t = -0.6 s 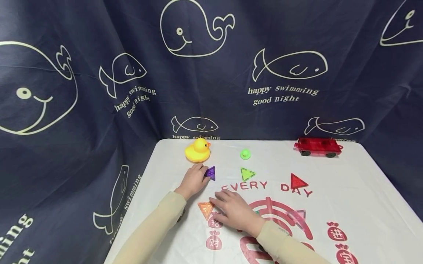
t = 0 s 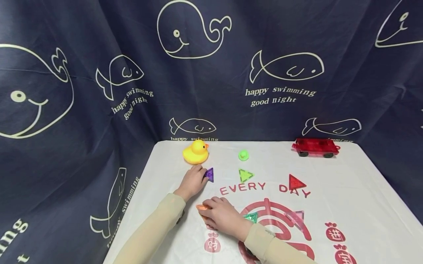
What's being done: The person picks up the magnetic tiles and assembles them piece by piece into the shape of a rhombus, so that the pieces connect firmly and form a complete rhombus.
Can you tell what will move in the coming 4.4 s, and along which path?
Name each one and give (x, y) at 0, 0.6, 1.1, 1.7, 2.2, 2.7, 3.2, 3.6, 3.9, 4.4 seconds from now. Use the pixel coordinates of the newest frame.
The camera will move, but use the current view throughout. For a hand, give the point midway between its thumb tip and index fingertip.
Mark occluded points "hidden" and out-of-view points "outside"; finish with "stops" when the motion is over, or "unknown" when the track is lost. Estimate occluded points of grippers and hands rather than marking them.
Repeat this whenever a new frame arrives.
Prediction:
orange triangular magnetic tile: (203, 210) (204, 209) (209, 203) (213, 195) (216, 189) (217, 187) stops
left hand: (211, 175) (211, 175) (210, 175) (208, 176) (206, 180) (209, 185) (211, 187) (213, 188) stops
right hand: (204, 216) (205, 216) (210, 211) (215, 199) (217, 194) (219, 191) (218, 190) (218, 188) stops

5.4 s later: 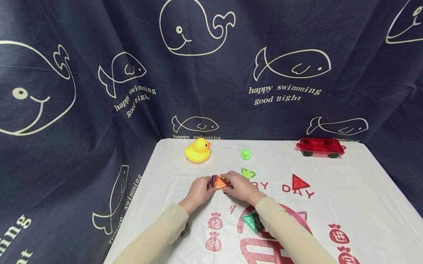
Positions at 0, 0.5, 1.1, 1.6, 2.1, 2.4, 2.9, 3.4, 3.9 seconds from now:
lime green triangular magnetic tile: (247, 173) (247, 173) (247, 175) (246, 174) (246, 174) (245, 174) (241, 175) (236, 174) (231, 176)
right hand: (226, 184) (241, 177) (252, 176) (252, 176) (251, 176) (252, 175) (250, 175) (243, 176) (235, 178)

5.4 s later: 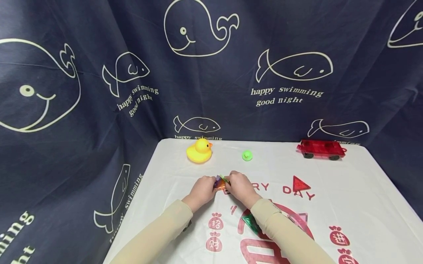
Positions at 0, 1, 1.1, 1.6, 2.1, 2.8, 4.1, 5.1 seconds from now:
teal green triangular magnetic tile: (251, 221) (251, 221) (251, 221) (251, 221) (253, 221) (254, 220) (250, 209) (254, 199)
red triangular magnetic tile: (299, 185) (299, 185) (299, 185) (299, 185) (299, 185) (301, 185) (290, 193) (280, 196)
left hand: (221, 188) (220, 185) (221, 186) (239, 207) (257, 222) (258, 223) (250, 209) (253, 201)
right hand: (229, 183) (232, 183) (235, 184) (263, 179) (294, 182) (302, 187) (289, 194) (277, 197)

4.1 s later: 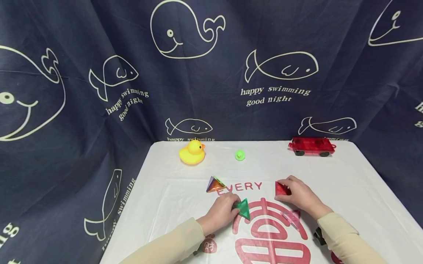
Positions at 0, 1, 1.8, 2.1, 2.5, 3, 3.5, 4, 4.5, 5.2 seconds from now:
teal green triangular magnetic tile: (243, 208) (247, 198) (249, 193) (250, 191) stops
red triangular magnetic tile: (282, 191) (272, 194) (263, 194) (261, 194) stops
left hand: (243, 208) (246, 201) (249, 199) (251, 197) (252, 197) (254, 197) (256, 198) (256, 201) stops
right hand: (281, 192) (270, 196) (263, 195) (260, 196) (257, 194) (258, 196) stops

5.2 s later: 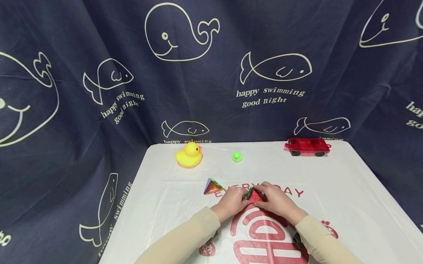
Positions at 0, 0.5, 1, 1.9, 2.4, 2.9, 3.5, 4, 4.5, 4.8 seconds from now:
pink triangular magnetic tile: hidden hidden (291, 218) (290, 218) (290, 218) (290, 215) (287, 205) (287, 200) stops
right hand: (258, 196) (269, 197) (283, 198) (294, 220) (295, 221) (294, 218) (293, 209) (292, 202) (293, 201) (290, 203)

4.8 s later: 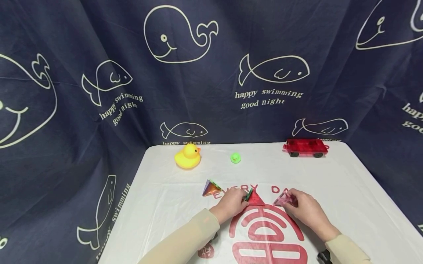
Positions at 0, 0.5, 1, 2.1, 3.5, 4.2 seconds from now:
pink triangular magnetic tile: (283, 199) (278, 199) (274, 197) (263, 194) (259, 195) (259, 195)
right hand: (289, 204) (285, 205) (279, 204) (268, 200) (264, 201) (264, 201)

